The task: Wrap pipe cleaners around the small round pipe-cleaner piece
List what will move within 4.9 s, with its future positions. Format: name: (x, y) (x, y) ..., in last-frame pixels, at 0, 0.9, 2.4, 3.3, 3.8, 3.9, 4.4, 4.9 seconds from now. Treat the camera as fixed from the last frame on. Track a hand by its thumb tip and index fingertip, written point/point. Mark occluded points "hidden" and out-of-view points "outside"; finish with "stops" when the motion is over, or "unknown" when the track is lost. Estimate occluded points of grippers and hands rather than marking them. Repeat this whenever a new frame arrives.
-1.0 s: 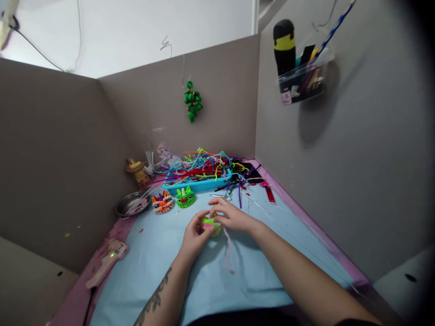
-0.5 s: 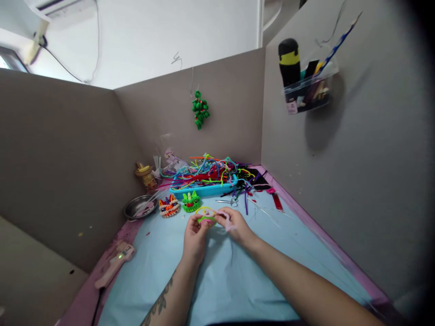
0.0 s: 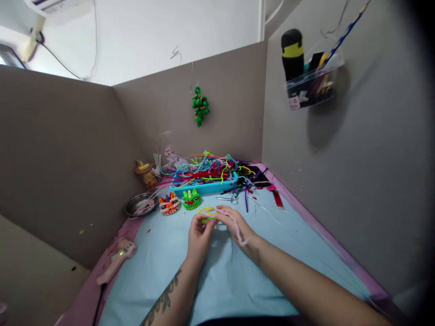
round yellow, pink and green pipe-cleaner piece: (207, 216) (209, 216) (210, 216) (208, 219) (208, 222) (208, 223) stops
pale pink pipe cleaner: (237, 226) (222, 214) (197, 217) (216, 199) (220, 196) (220, 198) (223, 199) (222, 210)
left hand: (213, 222)/(208, 218) (212, 224)/(210, 216) (206, 222)/(208, 225) (202, 219)/(196, 209) (204, 221)/(197, 210) (205, 221)/(198, 211) (206, 223)/(202, 215) (204, 221)/(200, 214)
right hand: (216, 216)/(215, 216) (216, 213)/(214, 216) (215, 217)/(215, 221) (214, 218)/(217, 222) (213, 224)/(212, 224) (212, 226)/(211, 225) (210, 226)/(208, 226) (214, 226)/(214, 211)

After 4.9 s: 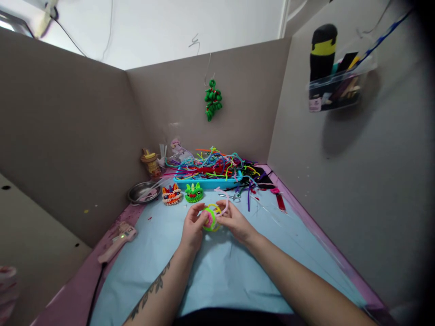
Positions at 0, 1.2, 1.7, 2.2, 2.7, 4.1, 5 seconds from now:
left hand: (206, 214)/(203, 206) (209, 213)/(200, 203) (211, 212)/(206, 201) (213, 214)/(209, 204) (215, 217)/(211, 206) (209, 213)/(203, 203) (210, 213)/(207, 205)
right hand: (217, 219)/(217, 205) (221, 209)/(224, 214) (218, 209)/(220, 214) (223, 205)/(224, 207) (222, 207)/(223, 211) (225, 207)/(225, 204) (235, 195)/(234, 198)

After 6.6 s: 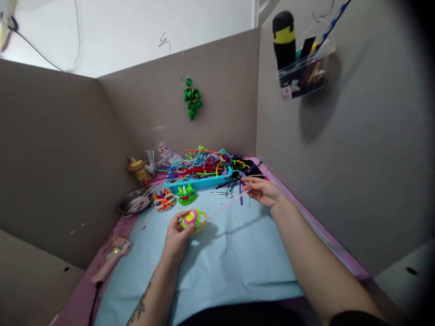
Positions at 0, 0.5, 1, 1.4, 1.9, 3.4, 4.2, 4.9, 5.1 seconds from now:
round yellow, pink and green pipe-cleaner piece: (193, 220) (188, 218) (187, 219) (195, 224) (199, 227) (187, 217) (197, 221) (200, 224) (203, 216)
pale pink pipe cleaner: (231, 200) (221, 194) (210, 205) (211, 210) (212, 218) (206, 234) (216, 237) (221, 237) (220, 232)
left hand: (194, 225)/(189, 214) (186, 218)/(181, 210) (179, 222)/(179, 212) (189, 228)/(190, 215) (194, 231)/(193, 218) (182, 217)/(180, 211) (195, 224)/(192, 216) (198, 230)/(194, 221) (192, 220)/(187, 209)
right hand: (248, 184)/(243, 180) (241, 187)/(236, 186) (220, 209)/(215, 210) (216, 202)/(217, 203) (208, 219)/(209, 220) (203, 248)/(191, 232) (207, 219)/(206, 219) (208, 220)/(210, 220) (210, 213)/(213, 215)

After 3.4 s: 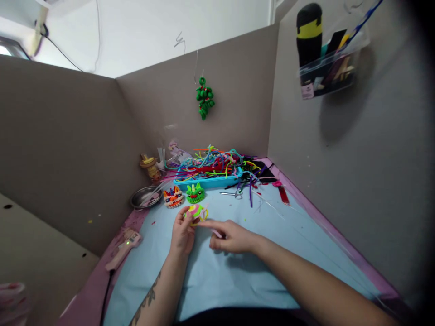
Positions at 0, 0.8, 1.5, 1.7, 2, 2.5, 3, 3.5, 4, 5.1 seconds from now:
round yellow, pink and green pipe-cleaner piece: (197, 215) (206, 219) (210, 223) (213, 215) (220, 202) (217, 205) (214, 205) (212, 205) (207, 204) (215, 203)
pale pink pipe cleaner: (215, 233) (226, 237) (231, 237) (230, 233) (230, 226) (221, 227) (221, 221) (221, 218) (225, 205) (236, 214)
left hand: (192, 214)/(190, 208) (205, 223)/(201, 214) (208, 228)/(204, 219) (202, 218)/(197, 207) (213, 214)/(208, 204) (219, 210)/(214, 200) (215, 209)/(210, 200) (214, 208)/(208, 199) (208, 205)/(203, 199) (217, 211)/(212, 202)
right hand: (213, 246)/(200, 230) (217, 219)/(216, 218) (218, 219)/(219, 220) (220, 213)/(223, 215) (226, 202)/(227, 205) (222, 207)/(223, 209) (225, 205)/(224, 206) (224, 204)/(222, 201) (232, 199)/(230, 204) (219, 212)/(222, 212)

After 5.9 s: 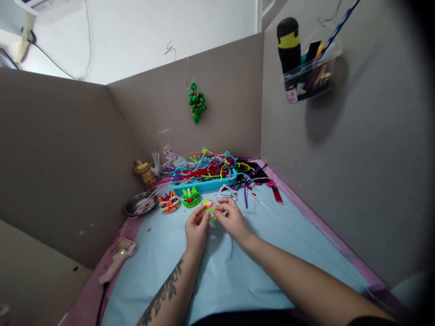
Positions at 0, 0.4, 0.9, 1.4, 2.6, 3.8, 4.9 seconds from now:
pale pink pipe cleaner: (225, 190) (223, 204) (220, 207) (215, 214) (203, 216) hidden hidden
right hand: (215, 211)/(216, 213) (219, 208)/(217, 212) (218, 207)/(218, 212) (222, 207)/(220, 204) (222, 204)/(228, 202) (217, 212)/(222, 210) (216, 213)/(221, 213)

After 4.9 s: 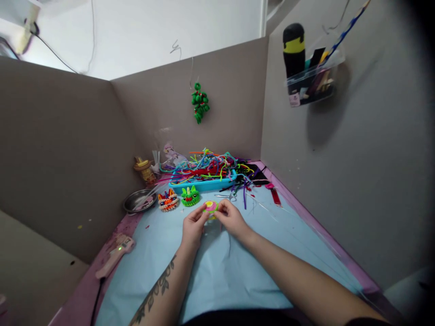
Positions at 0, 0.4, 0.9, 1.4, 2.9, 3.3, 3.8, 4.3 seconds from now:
round yellow, pink and green pipe-cleaner piece: (211, 210) (202, 205) (204, 207) (210, 209) (208, 207) (209, 207) (209, 206) (213, 206)
pale pink pipe cleaner: hidden (217, 217) (219, 207) (218, 208) (207, 223) (212, 226) (216, 225) (216, 225)
left hand: (209, 212)/(206, 205) (198, 208)/(194, 201) (201, 209)/(198, 202) (205, 212)/(204, 205) (206, 211)/(203, 204) (207, 211)/(204, 204) (208, 212)/(205, 205) (212, 214)/(208, 205)
right hand: (216, 212)/(220, 212) (220, 214)/(218, 209) (221, 203)/(223, 206) (215, 210)/(217, 213) (217, 210)/(212, 207) (215, 213)/(212, 214) (210, 212)/(212, 211) (213, 213)/(217, 214)

